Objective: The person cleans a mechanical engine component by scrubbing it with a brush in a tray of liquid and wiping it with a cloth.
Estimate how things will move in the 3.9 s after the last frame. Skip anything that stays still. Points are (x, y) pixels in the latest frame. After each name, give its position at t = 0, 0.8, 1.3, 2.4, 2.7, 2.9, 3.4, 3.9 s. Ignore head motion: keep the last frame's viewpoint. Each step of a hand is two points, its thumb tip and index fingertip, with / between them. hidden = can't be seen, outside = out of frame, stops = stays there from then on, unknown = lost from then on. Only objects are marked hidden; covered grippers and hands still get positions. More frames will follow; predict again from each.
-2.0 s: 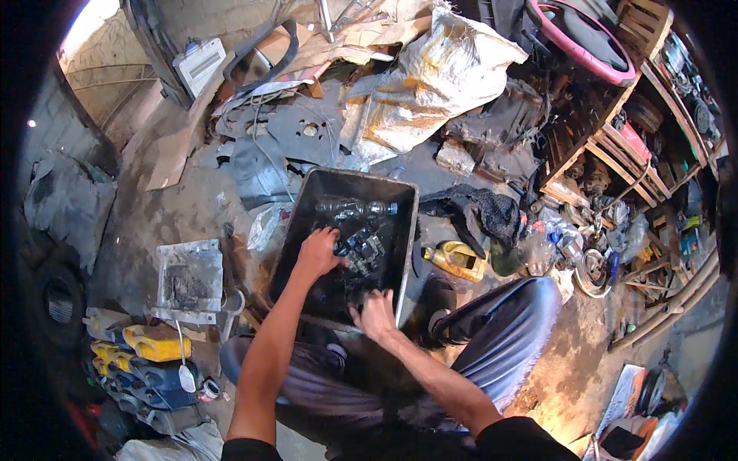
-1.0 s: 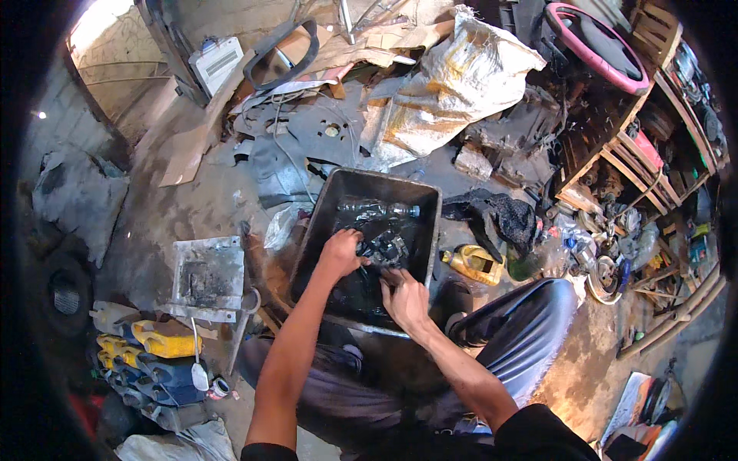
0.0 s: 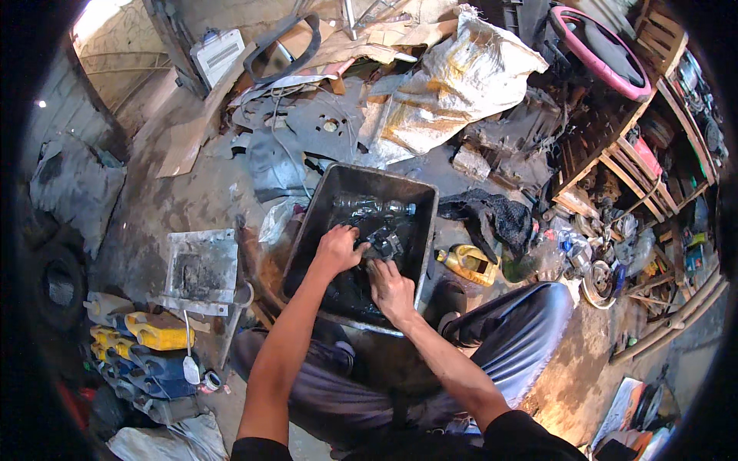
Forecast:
wooden-handled brush: (374, 264) (388, 277) (391, 276) (404, 280) (392, 296) (419, 263) (382, 295) (424, 236)
left hand: (367, 249)/(356, 235) (360, 246)/(350, 233) (363, 246)/(351, 231) (351, 237)/(353, 234) (355, 235)/(356, 228) (356, 233)/(356, 230) (358, 234)/(356, 230) (368, 256)/(351, 236)
right hand: (376, 282)/(374, 265) (394, 284)/(387, 271) (396, 282)/(387, 269) (397, 283)/(394, 269) (396, 286)/(390, 272) (414, 263)/(410, 253) (388, 296)/(376, 286) (406, 236)/(412, 242)

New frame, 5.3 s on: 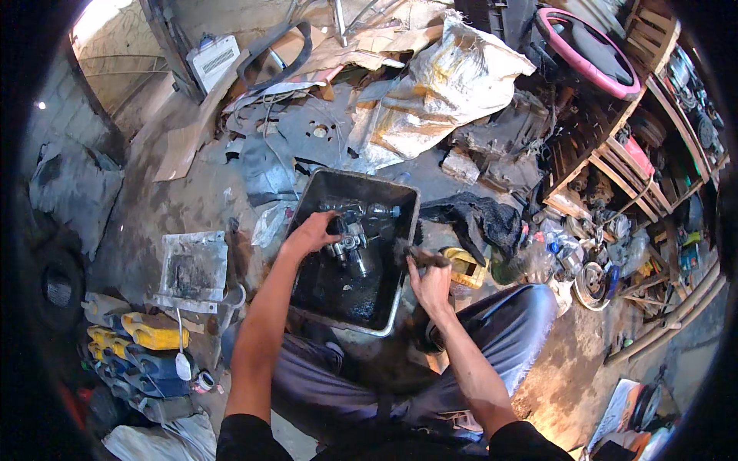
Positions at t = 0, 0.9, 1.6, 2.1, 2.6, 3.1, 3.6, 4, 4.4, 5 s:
wooden-handled brush: (422, 257) (379, 269) (403, 229) (398, 224) (386, 252) (396, 231) (384, 198) (352, 242) (380, 277) (365, 249)
left hand: (343, 237)/(337, 212) (340, 217)/(329, 203) (340, 222)/(332, 204) unknown
right hand: (411, 260)/(417, 253) (388, 276)/(389, 272) (385, 241)/(384, 236) (380, 239)/(386, 235) (375, 252)/(375, 243) (378, 240)/(381, 236) (361, 216)/(370, 211) (365, 241)/(352, 232) (382, 265)/(366, 253) (372, 251)/(360, 240)

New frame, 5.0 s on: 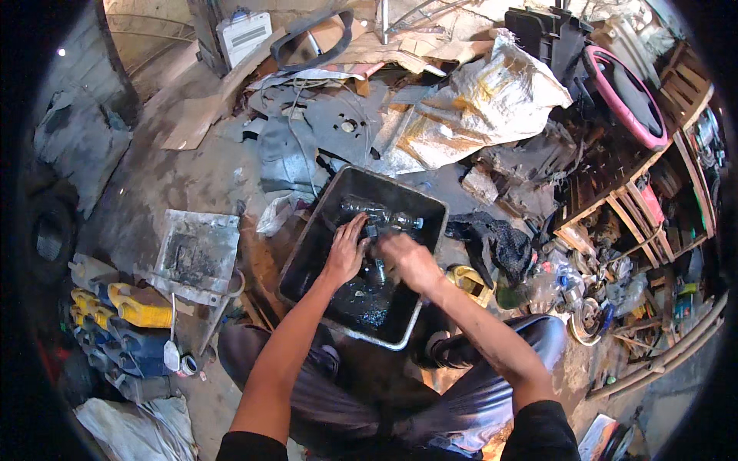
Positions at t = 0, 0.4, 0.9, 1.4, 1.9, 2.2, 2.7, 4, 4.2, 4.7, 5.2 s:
dark metal engine component: (372, 245) (374, 243) (373, 243) (378, 248) (385, 265) (382, 266) (378, 264) (380, 242) (375, 238) (375, 237) (368, 238)
wooden-handled brush: (387, 259) (382, 278) (384, 276) (427, 234) (449, 237) (418, 277) (418, 277) (441, 274) (430, 272) (446, 227) (400, 223)
left hand: (368, 239)/(364, 218) (369, 240)/(366, 218) (368, 240)/(364, 217) (371, 244)/(367, 220) (382, 278)/(381, 245) (375, 277)/(381, 241) (360, 279)/(370, 242) (372, 228)/(361, 212) (364, 231)/(354, 216) (370, 258)/(357, 216) (365, 259)/(360, 218)
right hand: (394, 262)/(384, 249) (395, 264)/(386, 250) (394, 262)/(385, 249) (419, 239)/(418, 230) (426, 238)/(433, 232) (403, 273)/(413, 261) (403, 272)/(408, 259) (423, 271)/(428, 255) (411, 266)/(417, 250) (420, 221)/(429, 208) (381, 236)/(384, 225)

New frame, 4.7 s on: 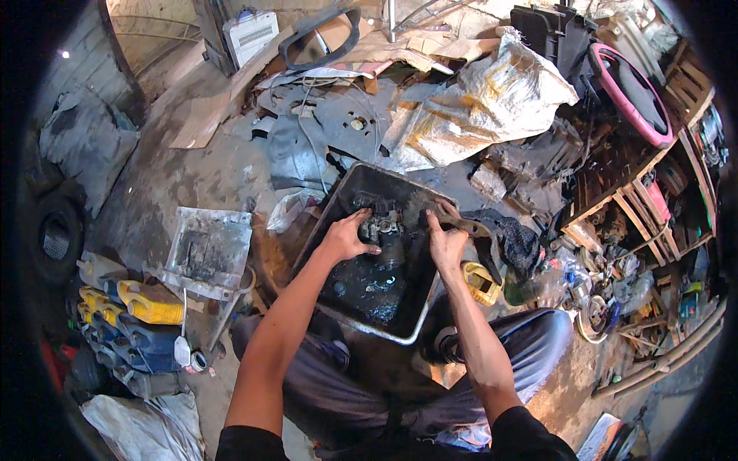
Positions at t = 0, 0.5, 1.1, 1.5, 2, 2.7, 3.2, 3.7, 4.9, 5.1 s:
dark metal engine component: (384, 232) (377, 233) (382, 232) (383, 238) (372, 233) (371, 242) (381, 238) stops
wooden-handled brush: (453, 221) (408, 218) (403, 222) (404, 240) (381, 260) (385, 275) (397, 238) (456, 208) (435, 214) (434, 211)
right hand: (428, 215)/(437, 203) (390, 231)/(393, 220) (411, 222)/(403, 214) (417, 241)/(407, 229) (391, 256)/(382, 247) (389, 264)/(381, 256) (406, 255)/(396, 246) (438, 209)/(441, 207) (414, 220)/(417, 216) (410, 226)/(414, 222)

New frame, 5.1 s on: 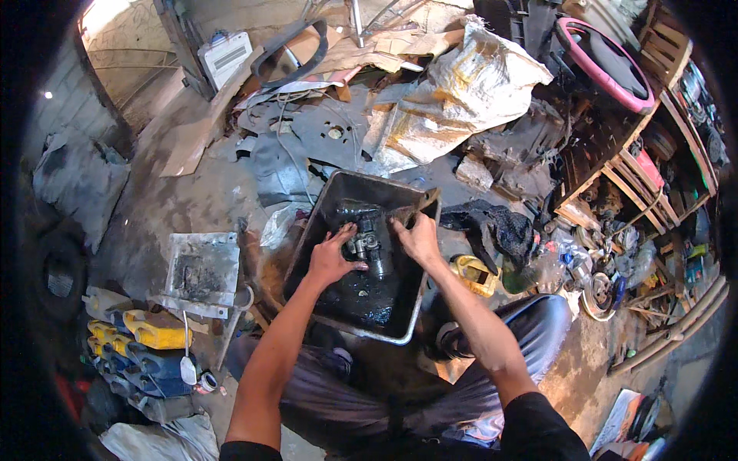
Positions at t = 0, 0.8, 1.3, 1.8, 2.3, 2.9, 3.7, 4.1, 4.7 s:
dark metal engine component: (368, 247) (367, 239) (369, 231) (366, 235) (369, 231) (372, 232) (372, 241) (373, 235) (371, 234)
wooden-handled brush: (415, 210) (386, 258) (369, 292) (393, 274) (420, 212) (393, 210) (418, 249) (406, 244) (416, 235)
left hand: (367, 269)/(355, 228) (363, 261)/(350, 223) (364, 245)/(352, 218) (365, 246)/(354, 217) (365, 246)/(354, 218) (364, 248)/(356, 221) (367, 261)/(370, 232) (363, 251)/(366, 225) (367, 264)/(366, 220)
right hand: (393, 228)/(397, 223) (394, 268)/(385, 252) (378, 289)/(380, 289) (399, 283)/(401, 278) (398, 230)/(394, 218) (396, 216)/(384, 208) (401, 247)/(406, 238) (393, 253)/(391, 239) (400, 246)/(399, 239)

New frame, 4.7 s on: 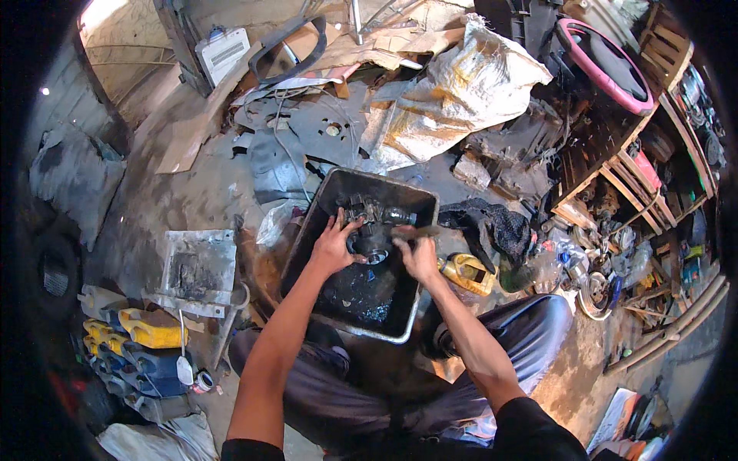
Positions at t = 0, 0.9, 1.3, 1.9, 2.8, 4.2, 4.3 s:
dark metal engine component: (369, 232) (364, 230) (363, 233) (366, 236) (362, 248) (374, 229) (373, 234)
wooden-handled brush: (415, 233) (397, 257) (398, 223) (399, 178) (414, 228) (439, 214) (440, 221)
left hand: (365, 262)/(364, 217) (364, 263)/(364, 218) (364, 262)/(364, 218) (364, 263)/(364, 220) (366, 265)/(363, 235) (373, 234)/(361, 224) (372, 241)/(359, 229)
right hand: (399, 244)/(398, 237) (396, 252)/(399, 249) (390, 225)/(394, 219) (386, 197)/(396, 190) (392, 230)/(398, 219) (428, 222)/(425, 212) (426, 228)/(426, 217)

